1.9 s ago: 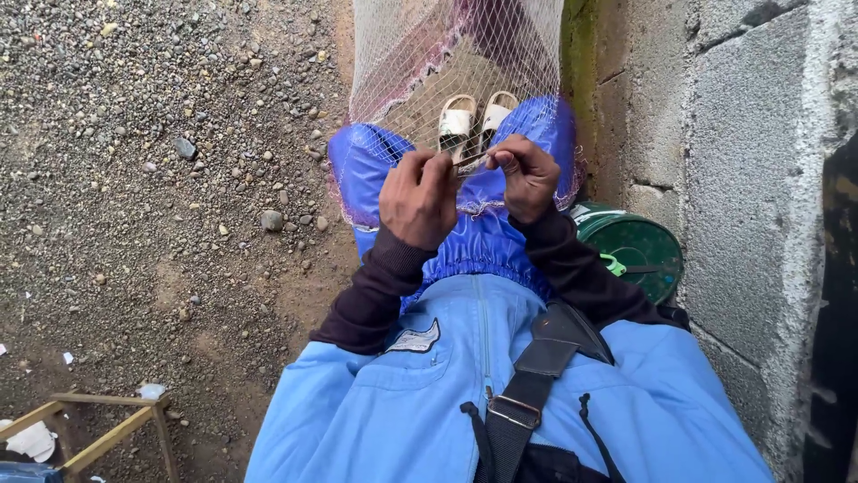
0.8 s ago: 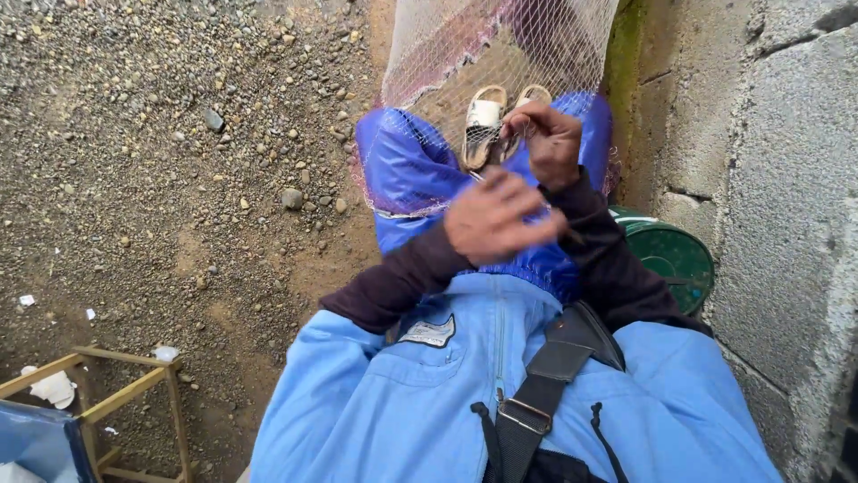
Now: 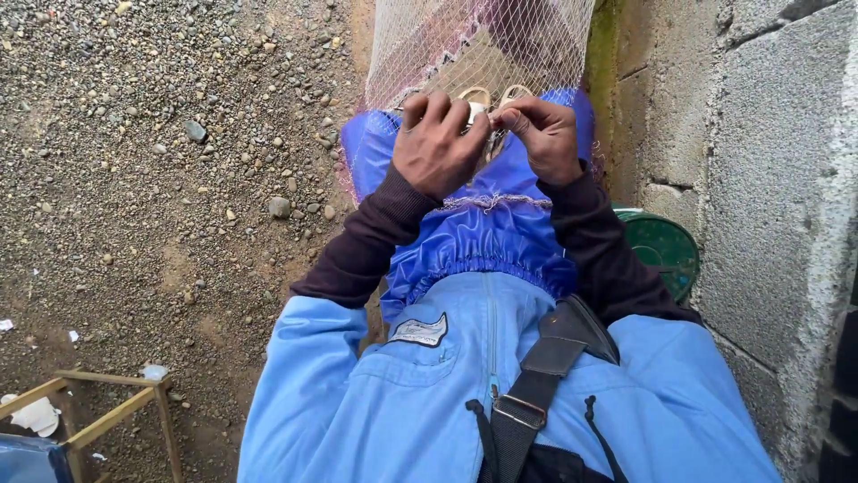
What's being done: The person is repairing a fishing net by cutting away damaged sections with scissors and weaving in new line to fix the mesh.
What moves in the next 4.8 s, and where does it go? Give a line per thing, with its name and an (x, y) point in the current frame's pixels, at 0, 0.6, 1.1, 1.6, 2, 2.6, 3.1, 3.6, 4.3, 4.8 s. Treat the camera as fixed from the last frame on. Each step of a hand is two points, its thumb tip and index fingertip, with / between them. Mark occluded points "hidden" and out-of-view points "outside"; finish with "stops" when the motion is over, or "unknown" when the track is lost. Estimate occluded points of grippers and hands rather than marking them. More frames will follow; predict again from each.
wooden netting needle with line: (466, 126) (509, 198) (474, 191) (526, 246) (529, 247) (516, 224) (517, 232) (504, 226) (474, 179) (421, 132)
left hand: (487, 121)/(476, 111) (537, 219)/(549, 190) (478, 192)/(483, 157) (526, 231)/(548, 213) (531, 237)/(553, 219) (517, 221)/(531, 202) (517, 227)/(532, 217) (509, 221)/(530, 199) (477, 185)/(496, 155) (434, 136)/(439, 111)
right hand: (504, 119)/(500, 116) (500, 113)/(496, 119) (503, 113)/(497, 115) (509, 131)/(503, 131) (515, 133)/(512, 134) (518, 139)/(516, 144) (527, 139)/(522, 148) (526, 112)/(515, 122) (488, 176)/(479, 114) (543, 129)/(541, 126)

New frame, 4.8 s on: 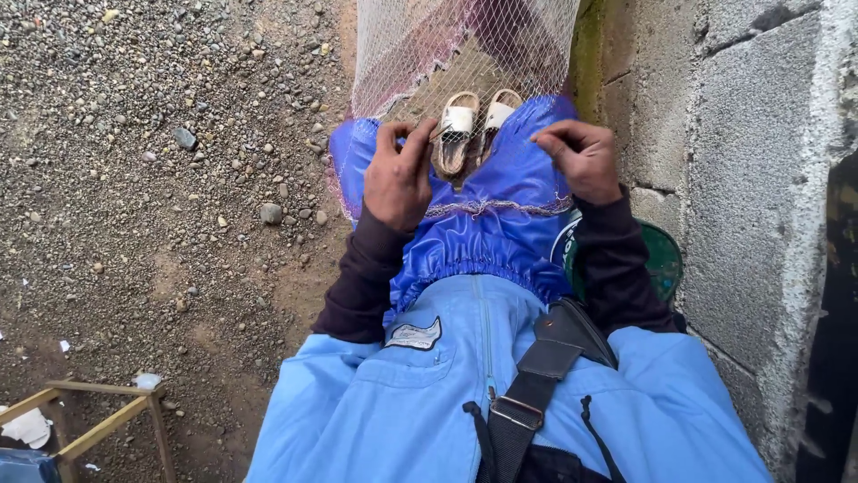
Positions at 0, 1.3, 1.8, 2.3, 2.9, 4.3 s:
wooden netting needle with line: (416, 141) (442, 114) (454, 110) (454, 115) (454, 115) (530, 240)
left hand: (429, 145)/(433, 120) (476, 118)/(475, 118) (473, 120)/(477, 123) (481, 126)/(483, 129) (478, 115)/(489, 107) (543, 238)/(554, 241)
right hand: (535, 137)/(534, 134) (484, 128)/(481, 126) (491, 135)/(486, 135) (492, 137)/(492, 140) (489, 134)/(491, 126) (501, 120)/(503, 119)

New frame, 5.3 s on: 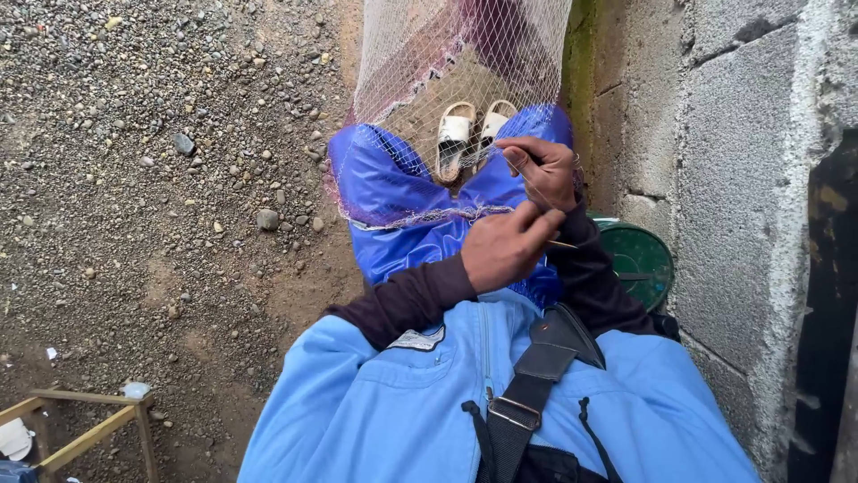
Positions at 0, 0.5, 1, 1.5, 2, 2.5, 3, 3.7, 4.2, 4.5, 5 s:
wooden netting needle with line: (539, 240) (517, 184) (525, 236) (531, 274) (434, 169) (470, 144) (522, 192) (465, 149) (508, 229) (429, 222) (495, 250)
left hand: (552, 232)/(563, 212) (555, 169)/(571, 141) (557, 152)/(571, 119) (529, 261)/(534, 258) (444, 174)/(443, 157) (477, 145)/(470, 135) (540, 225)/(554, 223) (487, 149)/(478, 148) (541, 272)/(541, 234) (442, 216)/(455, 193) (497, 241)/(515, 220)
right hand: (505, 150)/(499, 145) (509, 144)/(505, 144) (495, 147)/(495, 147) (510, 143)/(503, 157) (523, 132)/(508, 147) (517, 138)/(498, 153) (505, 142)/(491, 155) (512, 134)/(503, 153) (501, 137)/(493, 152) (496, 130)/(490, 147) (489, 131)/(487, 140)

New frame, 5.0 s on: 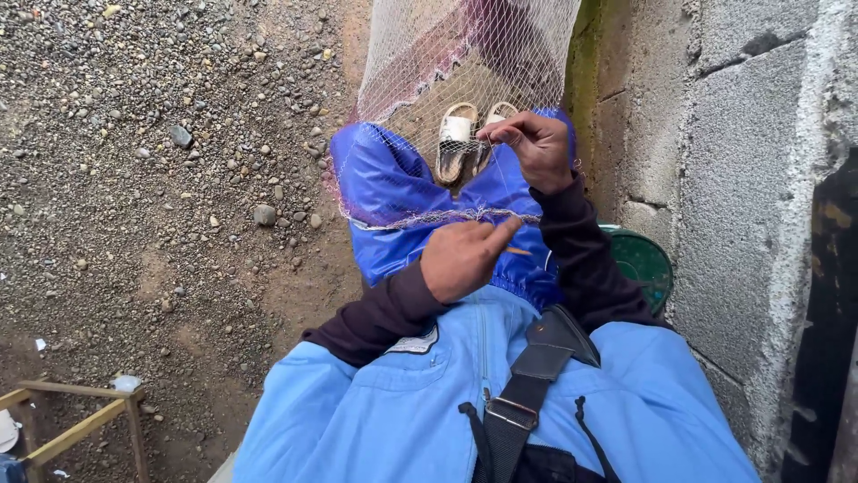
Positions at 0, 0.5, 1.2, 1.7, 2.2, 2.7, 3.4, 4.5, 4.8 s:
wooden netting needle with line: (499, 248) (510, 253) (513, 252) (539, 261) (461, 181) (470, 136) (480, 140) (464, 219) (475, 242)
left hand: (501, 239)/(520, 218) (517, 249)/(532, 233) (521, 246)/(536, 236) (549, 253)/(581, 227) (479, 181)/(493, 154) (477, 125)/(476, 126) (483, 142)/(480, 133) (486, 227)/(494, 201) (509, 233)/(530, 210)
right hand: (496, 128)/(494, 138) (490, 135)/(488, 142) (500, 129)/(494, 139) (488, 149)/(492, 147) (531, 132)/(515, 141) (521, 137)/(511, 151) (522, 149)/(514, 154) (504, 135)/(497, 145) (504, 139)/(496, 147)

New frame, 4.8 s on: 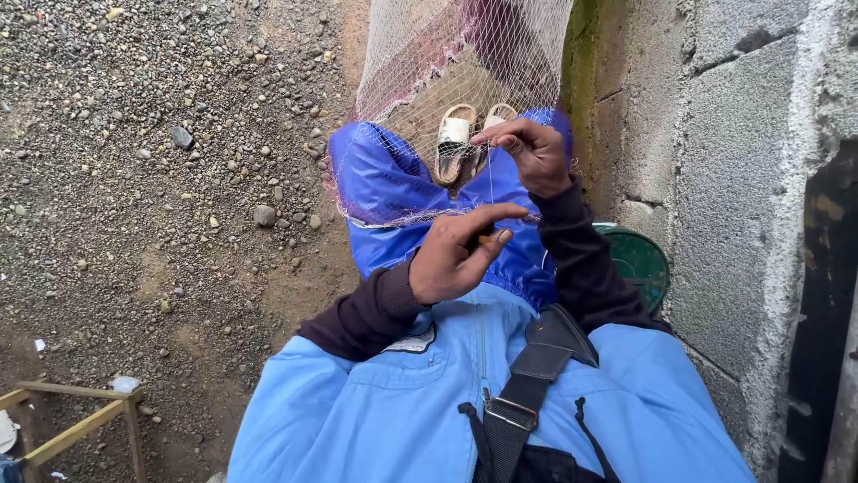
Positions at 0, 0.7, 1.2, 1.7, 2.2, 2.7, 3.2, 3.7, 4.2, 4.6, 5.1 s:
wooden netting needle with line: (472, 241) (463, 267) (475, 268) (497, 275) (453, 261) (440, 205) (429, 160) (472, 146) (615, 244) (624, 305) (589, 282)
left hand: (506, 232)/(527, 210) (478, 270)/(490, 253) (492, 270)/(504, 257) (512, 269)/(543, 256) (477, 253)/(507, 253) (394, 178)/(385, 145) (462, 149)/(461, 135) (464, 148)/(465, 145) (624, 247)/(647, 249) (621, 311)/(645, 321) (582, 286)/(594, 300)
right hand: (501, 140)/(493, 147) (495, 138)/(493, 139) (518, 121)/(511, 130) (505, 127)/(500, 134) (509, 128)/(502, 136) (531, 128)/(519, 137) (525, 129)/(512, 138) (533, 119)/(521, 133) (492, 144)/(492, 144) (474, 147)/(480, 145) (506, 128)/(498, 138)

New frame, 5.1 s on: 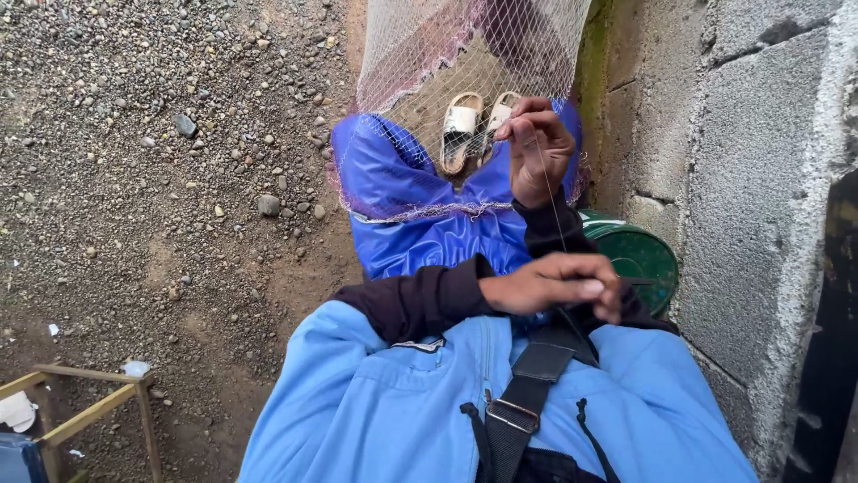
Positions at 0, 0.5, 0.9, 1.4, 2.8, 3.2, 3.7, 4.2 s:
wooden netting needle with line: (603, 282) (481, 180) (483, 129) (505, 143) (458, 233) (446, 238) (368, 204) (387, 191)
white mesh fishing net: (465, 81) (466, 80) (466, 79) (464, 77) (464, 82) (463, 79) (474, 75) (490, 79)
left hand: (596, 286)/(608, 301) (481, 183)/(492, 182) (471, 124)/(474, 125) (516, 150)/(520, 115) (498, 221)/(527, 211) (475, 236)/(501, 230) (427, 190)/(423, 162) (640, 281)/(651, 273)
right hand: (522, 120)/(514, 129) (556, 113)/(547, 121) (551, 122)/(544, 129) (529, 129)/(523, 131) (495, 121)/(495, 126) (508, 114)/(504, 122) (559, 106)/(550, 115) (541, 113)/(532, 116)

